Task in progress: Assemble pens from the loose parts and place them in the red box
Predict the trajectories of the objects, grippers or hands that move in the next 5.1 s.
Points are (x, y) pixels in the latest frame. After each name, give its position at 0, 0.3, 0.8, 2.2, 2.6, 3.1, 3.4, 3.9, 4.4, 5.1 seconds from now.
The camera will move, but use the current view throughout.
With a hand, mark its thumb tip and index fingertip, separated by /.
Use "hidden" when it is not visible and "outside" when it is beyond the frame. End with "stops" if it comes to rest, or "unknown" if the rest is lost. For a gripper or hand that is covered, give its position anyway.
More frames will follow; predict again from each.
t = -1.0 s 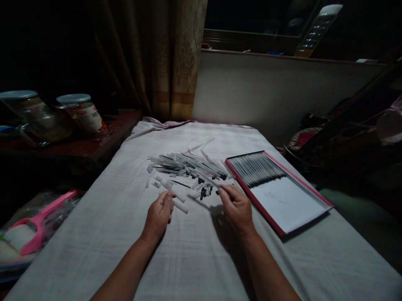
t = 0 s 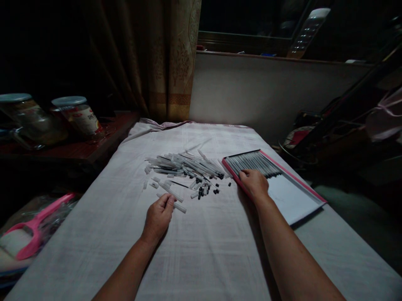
translucent pen barrel: hidden hidden (215, 173) (170, 192) (173, 194) (172, 196) (174, 197) stops
thin black ink refill: (180, 184) (180, 184) (180, 184) (183, 189) (205, 178) (199, 182) (191, 188) hidden hidden hidden
left hand: (174, 197)/(176, 203) (174, 197)/(176, 203) (175, 197)/(177, 202) (170, 195)/(172, 192) (170, 196)/(174, 190) (173, 198)/(177, 192) stops
right hand: (242, 172)/(240, 173) (229, 173)/(225, 171) (217, 177)/(216, 176) (197, 185)/(196, 184) (219, 166)/(218, 171) (212, 170)/(211, 175) (203, 177)/(200, 182) (197, 195)/(193, 192) (196, 184)/(194, 178) (192, 187)/(193, 185)

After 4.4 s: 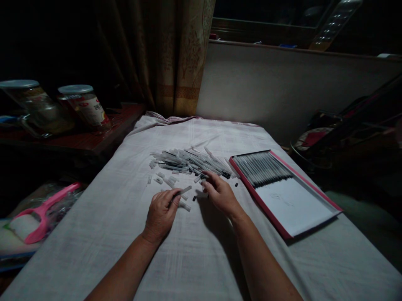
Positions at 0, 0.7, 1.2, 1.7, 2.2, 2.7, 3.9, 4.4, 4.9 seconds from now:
small black end plug: (194, 198) (194, 198) (192, 195) (198, 187) (194, 185) (192, 188) (195, 192) stops
right hand: (202, 182)/(200, 176) (198, 185)/(199, 183) (196, 195)/(192, 193) (198, 189)/(198, 188) (196, 186)/(196, 184) (193, 190)/(191, 187) (196, 192)/(195, 195) stops

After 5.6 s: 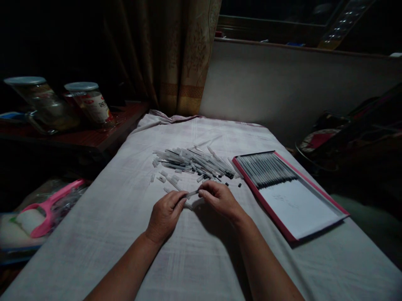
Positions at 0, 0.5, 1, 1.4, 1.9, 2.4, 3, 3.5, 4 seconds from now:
translucent pen barrel: (188, 195) (189, 194) (179, 193) (177, 193) (179, 194) (175, 194) (184, 201) (191, 204) (192, 200)
small black end plug: (199, 191) (195, 192) (194, 200) (194, 206) hidden hidden hidden hidden hidden
translucent pen cap: hidden hidden hidden hidden hidden (205, 185) (208, 191) (199, 200) (201, 197)
left hand: (185, 199)/(189, 194) (185, 199)/(188, 194) (183, 197)/(185, 193) (171, 184)/(174, 187) (185, 194)/(184, 192) (181, 194)/(185, 188) (191, 206)/(195, 196) (190, 209)/(197, 204) (190, 207)/(196, 203)
right hand: (200, 192)/(199, 194) (198, 192)/(194, 193) (223, 174)/(221, 175) (201, 200)/(198, 202) (214, 199)/(209, 196) (207, 187)/(205, 186) (205, 190)/(204, 191) (198, 200)/(196, 200) (197, 198)/(198, 197)

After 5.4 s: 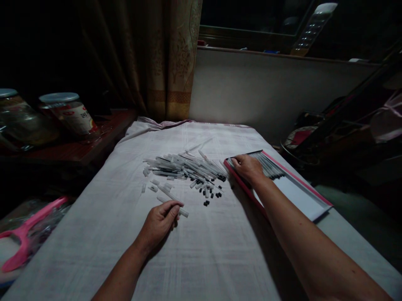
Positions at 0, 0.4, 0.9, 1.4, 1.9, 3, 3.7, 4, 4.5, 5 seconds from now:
translucent pen barrel: hidden (214, 169) (187, 205) (172, 194) (176, 197) (175, 199) (178, 199) stops
thin black ink refill: hidden hidden hidden hidden (201, 174) (190, 192) hidden hidden hidden hidden
small black end plug: hidden hidden hidden hidden hidden hidden (200, 191) (198, 192) (193, 193) (192, 192)
left hand: (181, 206)/(183, 206) (178, 205)/(182, 206) (181, 211)/(185, 202) (170, 202)/(170, 196) (175, 203)/(175, 199) stops
right hand: (231, 160)/(231, 161) (216, 170)/(217, 171) (194, 203)/(189, 204) (208, 180)/(206, 178) (206, 178)/(206, 179) (201, 187)/(198, 189) (200, 194)/(198, 192) (198, 193)/(193, 187) (195, 196)/(191, 192) (195, 195)/(189, 192)

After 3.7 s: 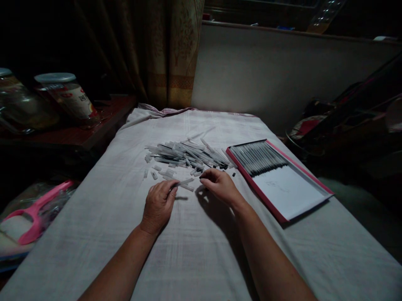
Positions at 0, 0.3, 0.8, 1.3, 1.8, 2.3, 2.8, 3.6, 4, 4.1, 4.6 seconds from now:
small black end plug: (201, 177) (199, 177) (194, 178) (193, 178) (192, 178) (194, 178) (196, 180) (197, 181) stops
right hand: (201, 179)/(199, 178) (199, 178)/(194, 173) (196, 181)/(192, 178) (196, 180)/(190, 178) (195, 179)/(190, 177) (195, 180)/(190, 180) (196, 181)/(192, 180) (198, 182)/(195, 183) (197, 182)/(195, 185) (197, 183)/(194, 184) (196, 182)/(199, 192)

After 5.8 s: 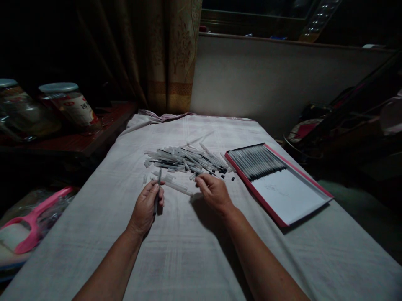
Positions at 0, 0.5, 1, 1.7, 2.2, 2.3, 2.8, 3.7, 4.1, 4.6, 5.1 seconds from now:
translucent pen barrel: (157, 191) (177, 192) (178, 194) (178, 194) (181, 195) (182, 195) (186, 194) (204, 173) (248, 155) (241, 159) hidden
translucent pen cap: hidden hidden hidden (203, 187) (199, 183) (197, 184) (193, 189) (217, 161) (243, 147) hidden hidden
left hand: (163, 184)/(165, 183) (178, 196)/(179, 191) (178, 197)/(180, 193) (178, 197)/(179, 193) (180, 199)/(181, 195) (180, 199)/(182, 195) (181, 200)/(185, 196) (179, 196)/(182, 194) stops
right hand: (197, 180)/(194, 185) (213, 181)/(209, 176) (215, 175)/(211, 174) (202, 191)/(201, 189) (202, 184)/(198, 184) (201, 184)/(197, 184) (193, 189)/(192, 189) (208, 166)/(205, 169) (244, 153)/(245, 155) (238, 155)/(239, 157) (217, 176)/(217, 176)

